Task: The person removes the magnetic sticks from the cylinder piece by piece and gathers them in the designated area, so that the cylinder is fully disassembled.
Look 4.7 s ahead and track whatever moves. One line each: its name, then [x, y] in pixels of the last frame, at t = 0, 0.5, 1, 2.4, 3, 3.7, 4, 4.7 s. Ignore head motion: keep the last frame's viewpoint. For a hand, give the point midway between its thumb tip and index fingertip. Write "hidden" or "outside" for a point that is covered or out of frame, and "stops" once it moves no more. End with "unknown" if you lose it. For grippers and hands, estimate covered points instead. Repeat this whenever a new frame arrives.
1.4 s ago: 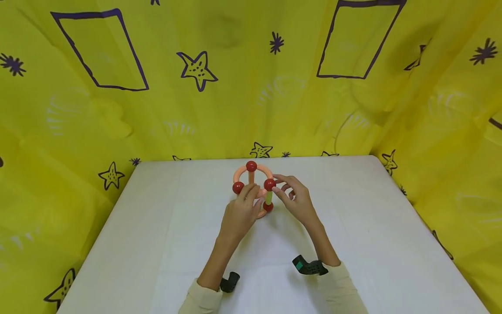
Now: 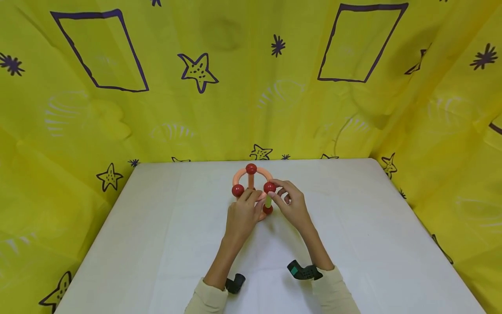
curved peach magnetic stick: [259, 196] [259, 196] [259, 197] [253, 202] [249, 202] stops
left hand: [267, 199] [267, 199] [267, 201] [261, 208] [258, 204] [243, 190] stops
right hand: [274, 188] [273, 188] [274, 188] [273, 188] [274, 187] [276, 194] [271, 207] [267, 207]

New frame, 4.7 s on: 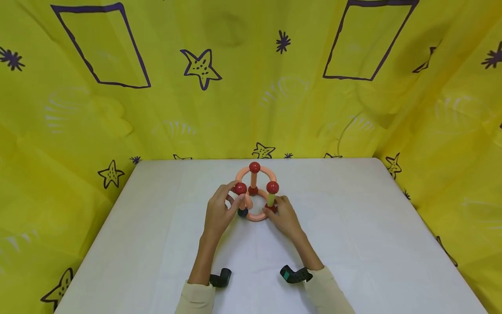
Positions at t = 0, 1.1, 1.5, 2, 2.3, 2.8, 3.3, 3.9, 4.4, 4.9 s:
curved peach magnetic stick: [248, 201] [260, 209] [266, 210] [272, 208] stops
curved peach magnetic stick: [241, 173] [240, 182] [242, 186] stops
red magnetic ball: [240, 188] [249, 201] [256, 203] [262, 202] stops
straight peach magnetic stick: [242, 204] [250, 216] [256, 218] [261, 217] stops
left hand: [245, 190] [257, 202] [263, 205] stops
right hand: [270, 207] [271, 205] [272, 203] [278, 198] [287, 196] [274, 208] stops

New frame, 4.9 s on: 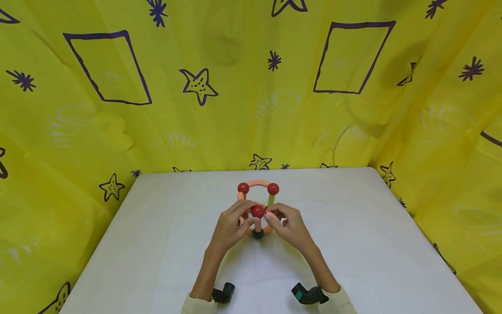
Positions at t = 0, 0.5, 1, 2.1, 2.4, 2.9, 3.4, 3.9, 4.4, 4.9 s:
curved peach magnetic stick: [270, 217] [275, 216] [298, 214] [305, 214] stops
right hand: [269, 216] [274, 214] [297, 211] [306, 214] [308, 215] [308, 214] [309, 213] [305, 211] [268, 217] [259, 239]

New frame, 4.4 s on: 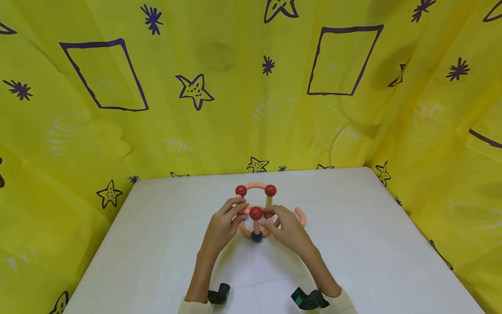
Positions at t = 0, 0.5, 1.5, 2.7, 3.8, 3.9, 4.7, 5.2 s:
curved peach magnetic stick: [242, 206] [242, 207] [248, 213] [248, 213] [249, 215] [249, 215] [249, 219] [242, 221]
right hand: [266, 218] [257, 241] [265, 238] [265, 213] stops

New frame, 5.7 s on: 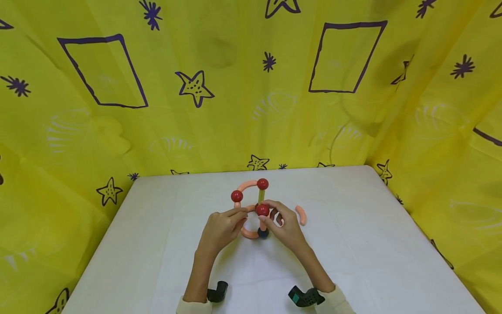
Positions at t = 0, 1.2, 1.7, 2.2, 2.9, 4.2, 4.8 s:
curved peach magnetic stick: [242, 220] hidden hidden [256, 247] stops
red magnetic ball: [263, 209] [262, 210] [263, 211] [263, 211] [263, 211] [284, 189] [286, 179]
left hand: [251, 218] [267, 228] [270, 226] stops
right hand: [265, 211] [266, 212] [265, 213] [265, 214] [266, 213] [287, 188] [289, 179]

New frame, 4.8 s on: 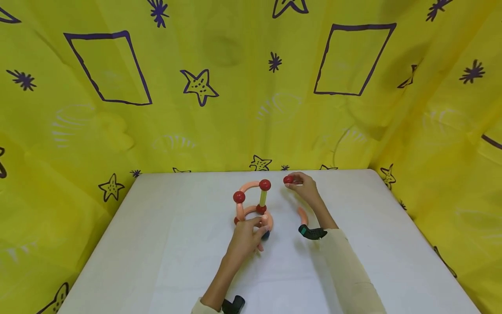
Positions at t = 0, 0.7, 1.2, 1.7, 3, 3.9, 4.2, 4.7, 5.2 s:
right hand: [292, 181] [287, 181] [285, 179] [286, 180] [288, 180] [274, 213] [267, 226] [268, 229] [269, 230]

